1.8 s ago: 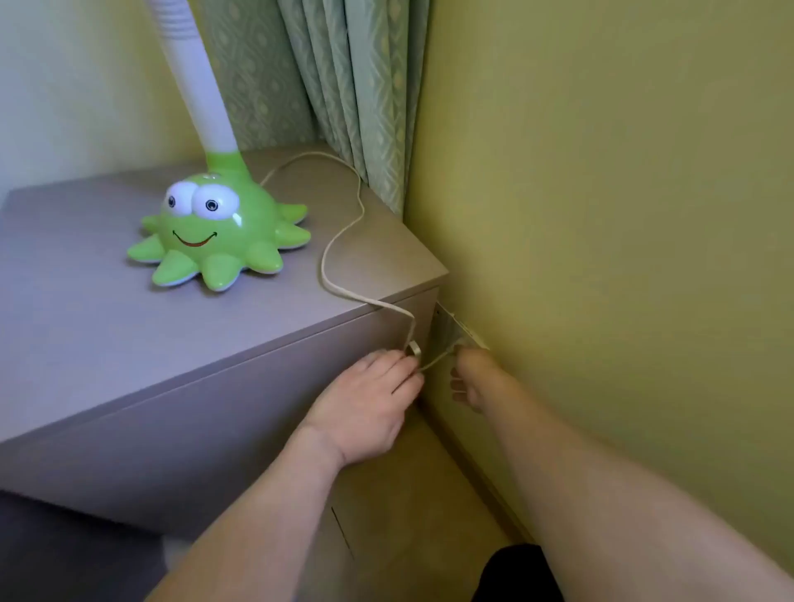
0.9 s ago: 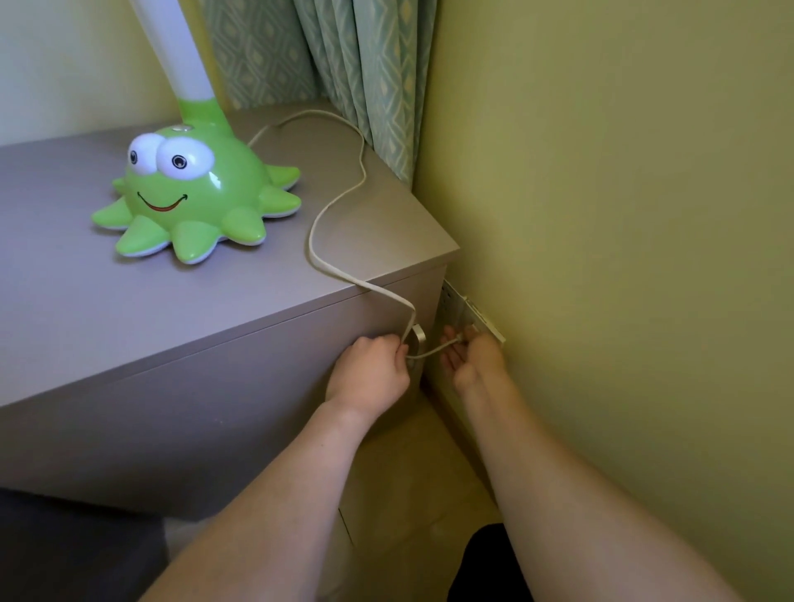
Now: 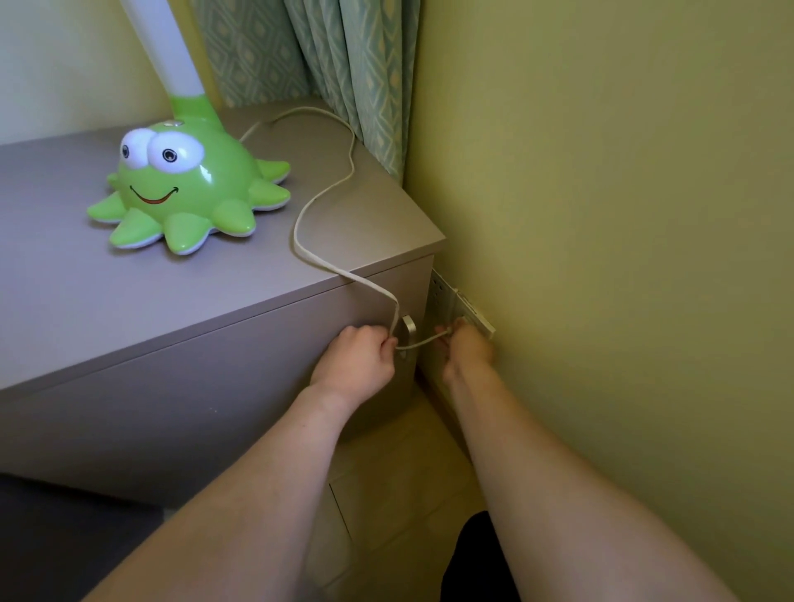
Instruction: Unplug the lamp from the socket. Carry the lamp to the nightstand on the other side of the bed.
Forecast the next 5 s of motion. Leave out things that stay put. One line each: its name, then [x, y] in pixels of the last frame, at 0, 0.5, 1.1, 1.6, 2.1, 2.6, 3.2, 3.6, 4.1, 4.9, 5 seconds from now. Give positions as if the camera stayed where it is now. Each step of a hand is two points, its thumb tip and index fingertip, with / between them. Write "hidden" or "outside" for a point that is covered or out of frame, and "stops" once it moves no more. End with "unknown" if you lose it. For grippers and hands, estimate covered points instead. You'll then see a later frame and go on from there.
green octopus desk lamp: [190, 163] [190, 163] [190, 163] [190, 163] [190, 163] [190, 163] [197, 189] [206, 229] [214, 286] outside outside
white lamp plug with cord: [458, 326] [460, 325] [438, 325] [483, 319] outside hidden outside outside hidden hidden hidden
left hand: [393, 335]/[393, 351] [391, 333]/[391, 349] [379, 333]/[382, 344] [366, 313]/[376, 332] unknown
right hand: [453, 325]/[447, 317] [451, 325]/[443, 319] [432, 325]/[423, 322] [465, 315]/[456, 325] outside unknown

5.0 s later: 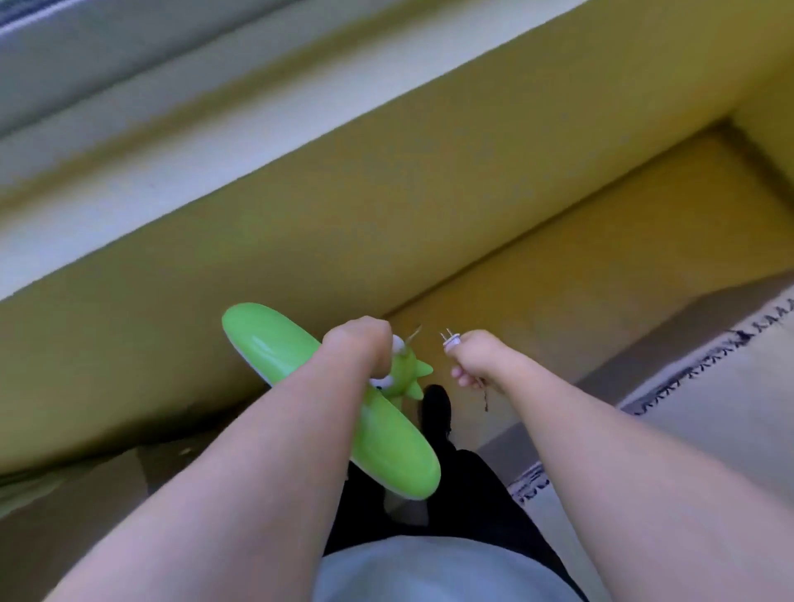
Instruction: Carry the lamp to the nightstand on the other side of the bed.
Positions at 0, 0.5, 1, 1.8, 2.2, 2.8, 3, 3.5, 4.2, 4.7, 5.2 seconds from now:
green octopus desk lamp: [378, 405] [498, 340] [591, 275] [723, 187] outside outside outside outside outside outside outside
white lamp plug with cord: [452, 341] [667, 322] outside outside outside outside outside outside outside outside outside
left hand: [381, 369]/[384, 355] [600, 298]/[593, 287] [725, 186]/[720, 188] outside outside outside outside outside outside outside outside
right hand: [448, 348]/[446, 355] [664, 320]/[647, 322] [792, 211]/[768, 218] outside outside outside outside outside outside outside outside

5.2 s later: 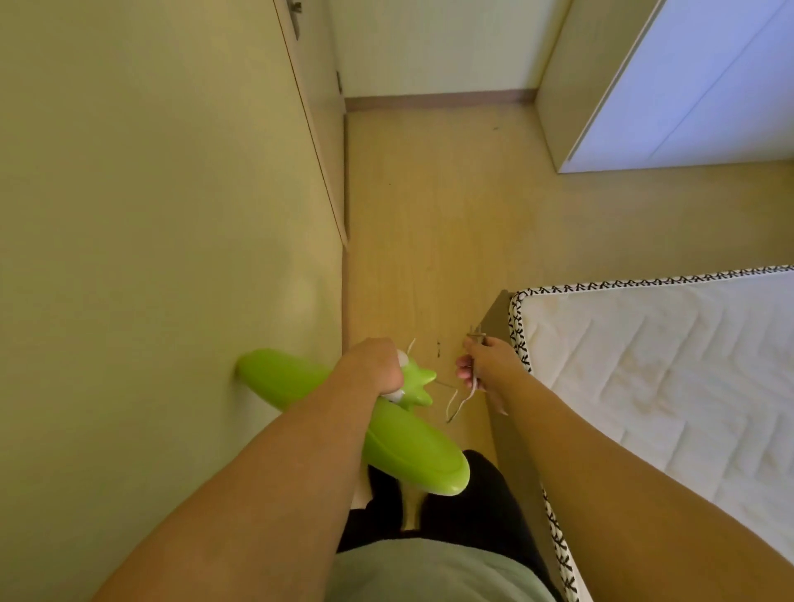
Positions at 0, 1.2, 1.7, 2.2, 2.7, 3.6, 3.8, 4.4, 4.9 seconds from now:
green octopus desk lamp: [390, 413] [543, 87] [657, 61] outside outside outside outside outside outside
white lamp plug with cord: [476, 338] [618, 90] [751, 87] outside outside outside outside outside outside
left hand: [396, 385]/[390, 366] [551, 83]/[549, 83] [671, 56]/[670, 58] outside outside outside outside outside outside
right hand: [467, 341]/[462, 345] [610, 90]/[605, 91] [743, 80]/[735, 86] outside outside outside outside outside outside

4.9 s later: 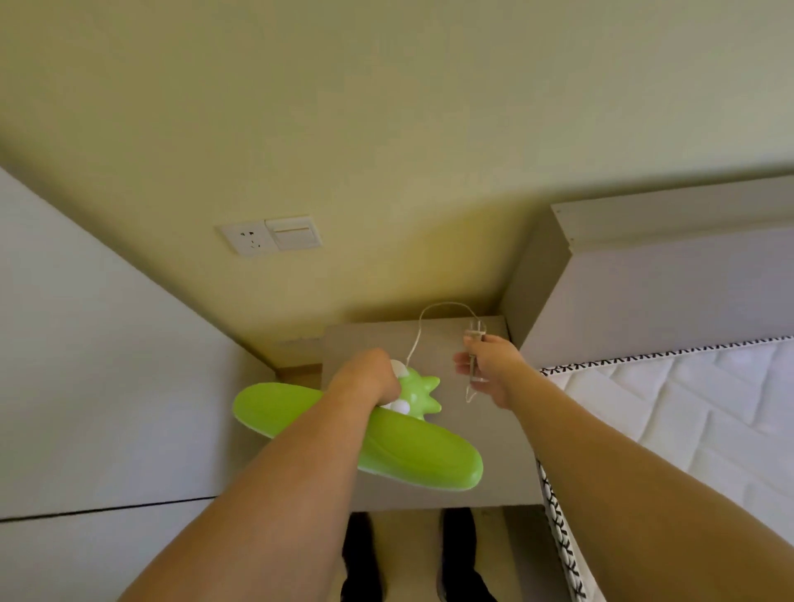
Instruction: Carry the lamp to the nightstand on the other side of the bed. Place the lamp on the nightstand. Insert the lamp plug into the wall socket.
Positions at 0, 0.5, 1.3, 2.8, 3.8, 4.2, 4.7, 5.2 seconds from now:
green octopus desk lamp: [387, 425] [380, 405] [396, 400] [389, 386] stops
white lamp plug with cord: [475, 334] [476, 370] [499, 371] [485, 444] [511, 479] [505, 463] [513, 476] [515, 458]
left hand: [390, 388]/[380, 373] [387, 372]/[375, 362] [402, 355]/[394, 359] [435, 461]/[427, 462] [492, 461]/[483, 453] [507, 473]/[497, 469] [511, 481]/[499, 464] [509, 457]/[504, 459]
right hand: [466, 338]/[460, 338] [464, 375]/[459, 375] [490, 378]/[486, 381] [485, 447]/[484, 445] [547, 477]/[555, 453] [562, 492]/[560, 463] [572, 481]/[570, 452] [562, 486]/[560, 457]

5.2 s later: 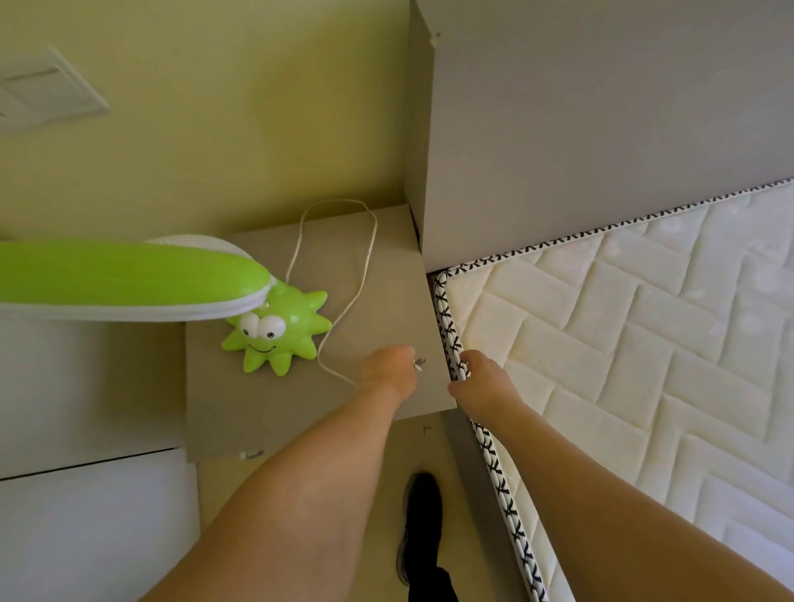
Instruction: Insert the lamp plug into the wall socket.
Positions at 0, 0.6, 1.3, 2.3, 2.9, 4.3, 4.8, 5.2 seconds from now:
white lamp plug with cord: [417, 364] [307, 43] outside outside outside outside outside outside
left hand: [409, 364]/[406, 367] [315, 44]/[326, 75] outside outside outside outside outside outside
right hand: [458, 384]/[462, 353] [429, 214]/[434, 169] [36, 110]/[80, 84] [12, 161]/[49, 138] [27, 157]/[59, 135] [17, 147]/[48, 123] [25, 144]/[55, 122] [21, 128]/[53, 106]

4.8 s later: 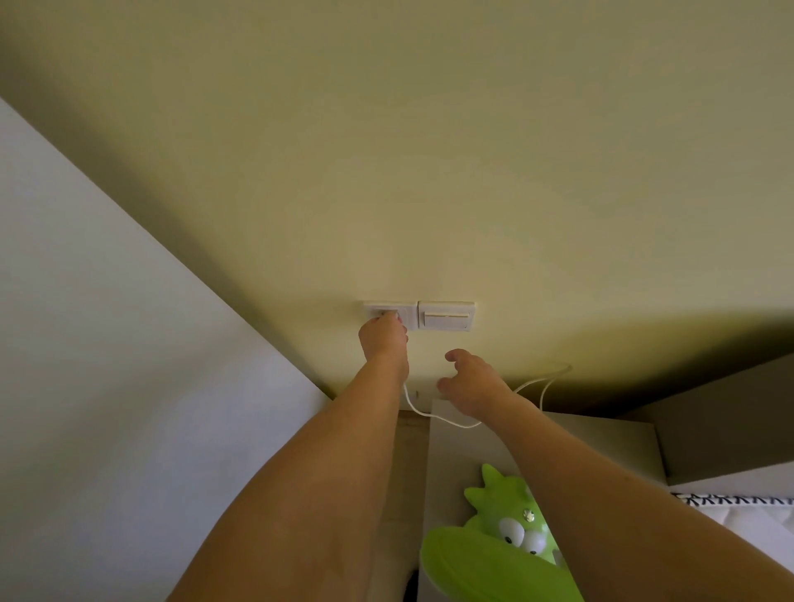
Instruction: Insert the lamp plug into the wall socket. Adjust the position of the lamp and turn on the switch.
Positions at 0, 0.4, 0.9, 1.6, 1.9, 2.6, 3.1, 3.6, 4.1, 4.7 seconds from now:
green octopus desk lamp: [502, 541] [502, 541] [502, 541] [502, 541] [502, 541] [542, 524] [542, 508] stops
left hand: [394, 318]/[404, 323] [393, 317]/[398, 320] [512, 388]/[476, 363] outside outside [521, 554]/[514, 519] [531, 553]/[529, 518] stops
right hand: [443, 379]/[448, 349] [464, 383]/[467, 350] [613, 484]/[609, 421] outside outside [566, 555]/[574, 522] [562, 532]/[558, 510] [560, 536]/[549, 533] [561, 538]/[549, 528] [556, 543]/[547, 528]

